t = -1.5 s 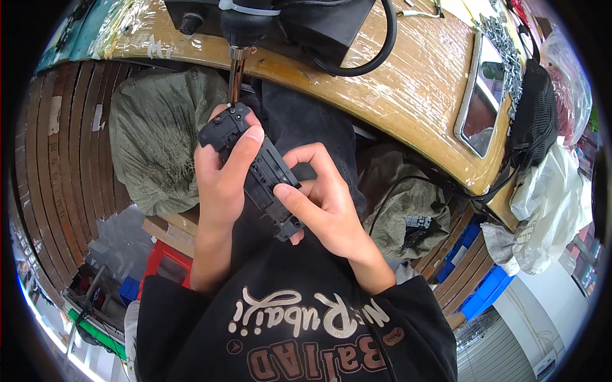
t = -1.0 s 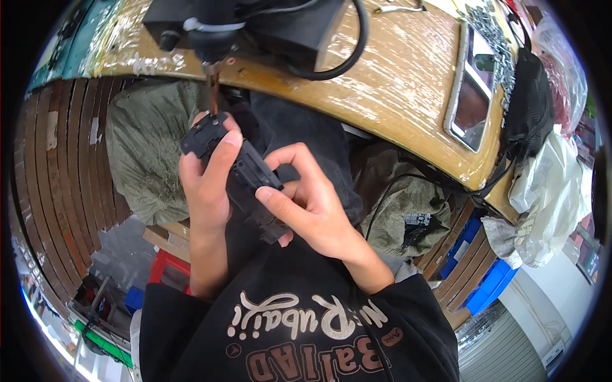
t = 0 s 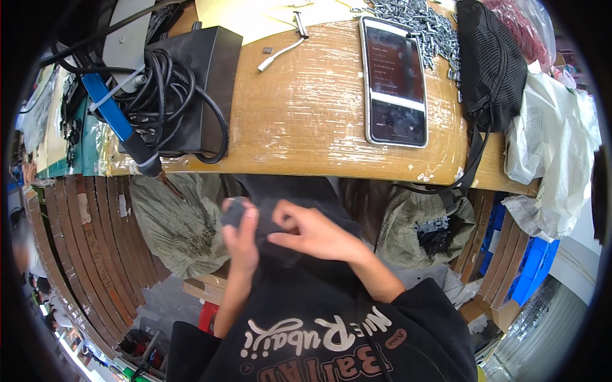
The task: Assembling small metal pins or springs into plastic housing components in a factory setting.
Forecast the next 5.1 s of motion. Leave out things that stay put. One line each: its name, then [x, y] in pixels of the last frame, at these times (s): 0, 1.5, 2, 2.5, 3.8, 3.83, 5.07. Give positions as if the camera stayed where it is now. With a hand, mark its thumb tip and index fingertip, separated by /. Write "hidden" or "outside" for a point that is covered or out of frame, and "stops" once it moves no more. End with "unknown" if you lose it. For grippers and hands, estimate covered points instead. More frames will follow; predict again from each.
black plastic housing: hidden hidden [90, 93] [70, 158] [318, 240] [318, 241] [301, 237]
small metal pin: hidden hidden hidden [428, 74] [332, 214] [331, 215] [310, 224]
left hand: [250, 211]/[246, 205] [102, 103]/[80, 106] [101, 90]/[94, 89] [67, 183]/[73, 174] [323, 245]/[315, 233] [322, 245]/[314, 233] [314, 236]/[298, 236]
right hand: [275, 238]/[286, 225] [451, 110]/[454, 87] [438, 86]/[441, 61] [436, 80]/[438, 75] [336, 220]/[339, 200] [335, 219]/[336, 199] [321, 220]/[318, 202]

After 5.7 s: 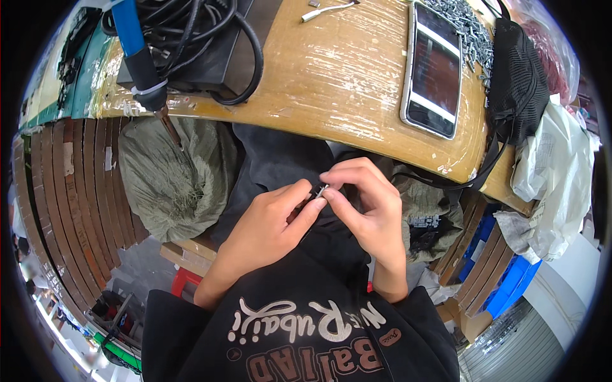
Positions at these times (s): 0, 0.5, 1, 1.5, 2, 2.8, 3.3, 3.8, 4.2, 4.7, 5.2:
black plastic housing: [306, 203] [309, 197] [306, 196] [310, 208] [318, 206] [317, 211] [317, 206] [312, 213] [314, 215] [315, 216] [312, 212]
small metal pin: [322, 191] [321, 190] [316, 191] [326, 198] [328, 203] [330, 206] [332, 198] [330, 199] [330, 202] [335, 206] [328, 200]
left hand: [318, 204]/[303, 206] [319, 203]/[304, 202] [316, 203]/[301, 200] [322, 211]/[309, 205] [324, 216]/[312, 208] [326, 218]/[313, 216] [327, 208]/[314, 206] [328, 213]/[315, 207] [328, 221]/[315, 208] [333, 228]/[313, 219] [328, 216]/[312, 207]
right hand: [331, 193]/[333, 175] [329, 192]/[329, 180] [323, 193]/[324, 182] [330, 199]/[333, 186] [332, 205]/[336, 193] [335, 205]/[340, 196] [337, 198]/[343, 191] [338, 198]/[343, 192] [340, 202]/[344, 195] [347, 207]/[349, 202] [337, 200]/[343, 193]

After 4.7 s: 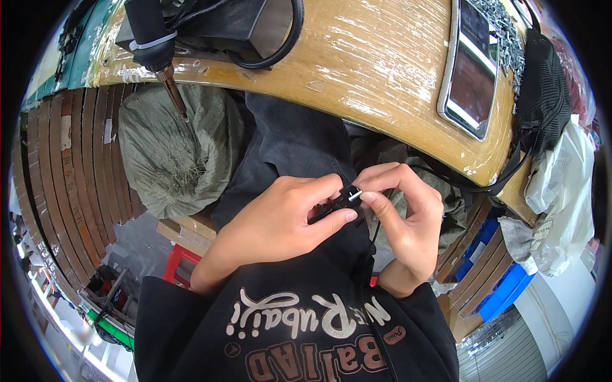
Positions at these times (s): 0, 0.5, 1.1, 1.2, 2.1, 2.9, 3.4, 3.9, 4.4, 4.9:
black plastic housing: [333, 205] [329, 200] [326, 181] [326, 184] [335, 199] [345, 197] [343, 193] [330, 194] [329, 195] [324, 196]
small metal pin: [356, 196] [348, 188] [335, 179] [338, 179] [356, 188] [365, 190] [357, 188] [347, 188] [348, 189] [341, 188]
left hand: [351, 219]/[330, 208] [347, 206]/[330, 194] [333, 192]/[318, 188] [336, 193]/[321, 189] [348, 203]/[331, 197] [355, 204]/[345, 194] [352, 201]/[343, 191] [342, 201]/[329, 193] stops
right hand: [368, 198]/[372, 193] [358, 189]/[367, 182] [346, 180]/[355, 174] [348, 179]/[358, 173] [362, 188]/[367, 180] [371, 190]/[377, 182] [366, 185]/[372, 179] [358, 186]/[365, 182] [354, 187]/[352, 175] [349, 185]/[348, 175]

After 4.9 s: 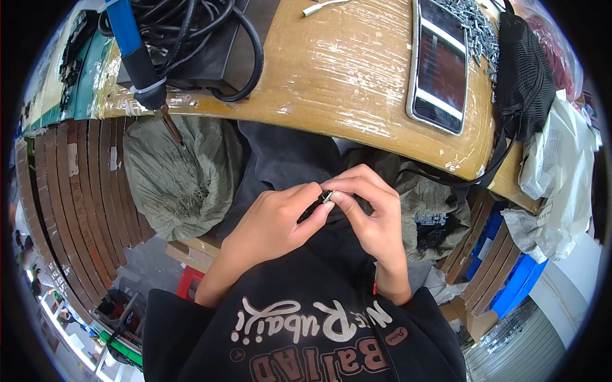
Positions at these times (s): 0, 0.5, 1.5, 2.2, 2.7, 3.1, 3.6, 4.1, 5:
black plastic housing: [313, 206] [317, 208] [320, 199] [286, 227] [265, 211] [233, 197] [220, 194] [217, 193] [211, 189]
small metal pin: [328, 198] [332, 202] [328, 193] [287, 175] [261, 164] [210, 152] [197, 146] [194, 146] hidden
left hand: [328, 211]/[317, 202] [328, 216]/[322, 203] [323, 211]/[317, 194] [300, 209]/[311, 207] [266, 181]/[267, 173] [211, 174]/[220, 160] [198, 169]/[205, 153] [193, 169]/[201, 153] [185, 164]/[192, 148]
right hand: [335, 194]/[332, 185] [338, 202]/[334, 190] [324, 203]/[320, 186] [310, 210]/[304, 200] [290, 189]/[285, 172] [242, 205]/[241, 202] [236, 199]/[229, 195] [230, 200]/[226, 197] [224, 192]/[221, 194]

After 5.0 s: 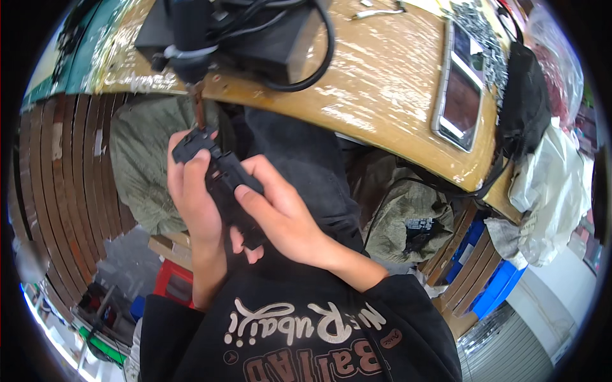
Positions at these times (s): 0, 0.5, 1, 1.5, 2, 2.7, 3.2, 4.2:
black plastic housing: [226, 183] [271, 185] [360, 208] [414, 241] [411, 225] [410, 225] [410, 230] hidden
left hand: [198, 153]/[205, 136] [248, 161]/[247, 146] [360, 195]/[357, 184] [320, 174]/[324, 167] [314, 167]/[320, 164] [312, 166]/[318, 164] [316, 167]/[322, 165] [176, 139]/[183, 134]
right hand: [243, 188]/[236, 190] [287, 189]/[280, 188] [370, 216]/[362, 211] [423, 238]/[423, 238] [406, 228]/[414, 228] [414, 228]/[417, 234] [412, 216]/[420, 219] [485, 91]/[489, 73]

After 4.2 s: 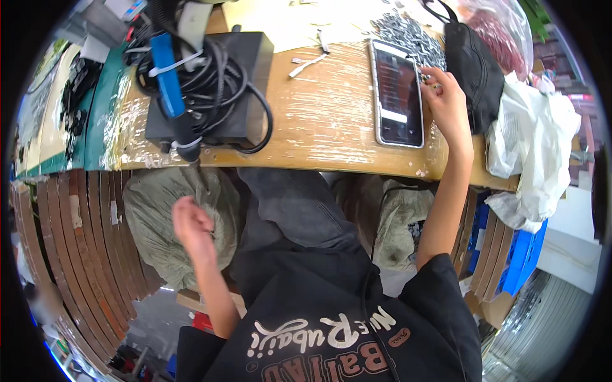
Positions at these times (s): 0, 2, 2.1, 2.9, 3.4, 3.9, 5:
black plastic housing: hidden [282, 268] [300, 257] [272, 253] [247, 275] [249, 291] [271, 324]
small metal pin: hidden [461, 169] [424, 184] [351, 236] [311, 263] [312, 268] [313, 302]
left hand: [185, 202]/[190, 197] [271, 254]/[300, 230] [309, 255]/[319, 228] [277, 266]/[289, 197] [217, 286]/[238, 266] [231, 302]/[249, 293] [270, 363]/[256, 363]
right hand: [424, 85]/[422, 68] [447, 163]/[461, 161] [410, 186]/[426, 179] [354, 235]/[354, 220] [315, 267]/[320, 259] [314, 272]/[321, 261] [312, 307]/[323, 293]

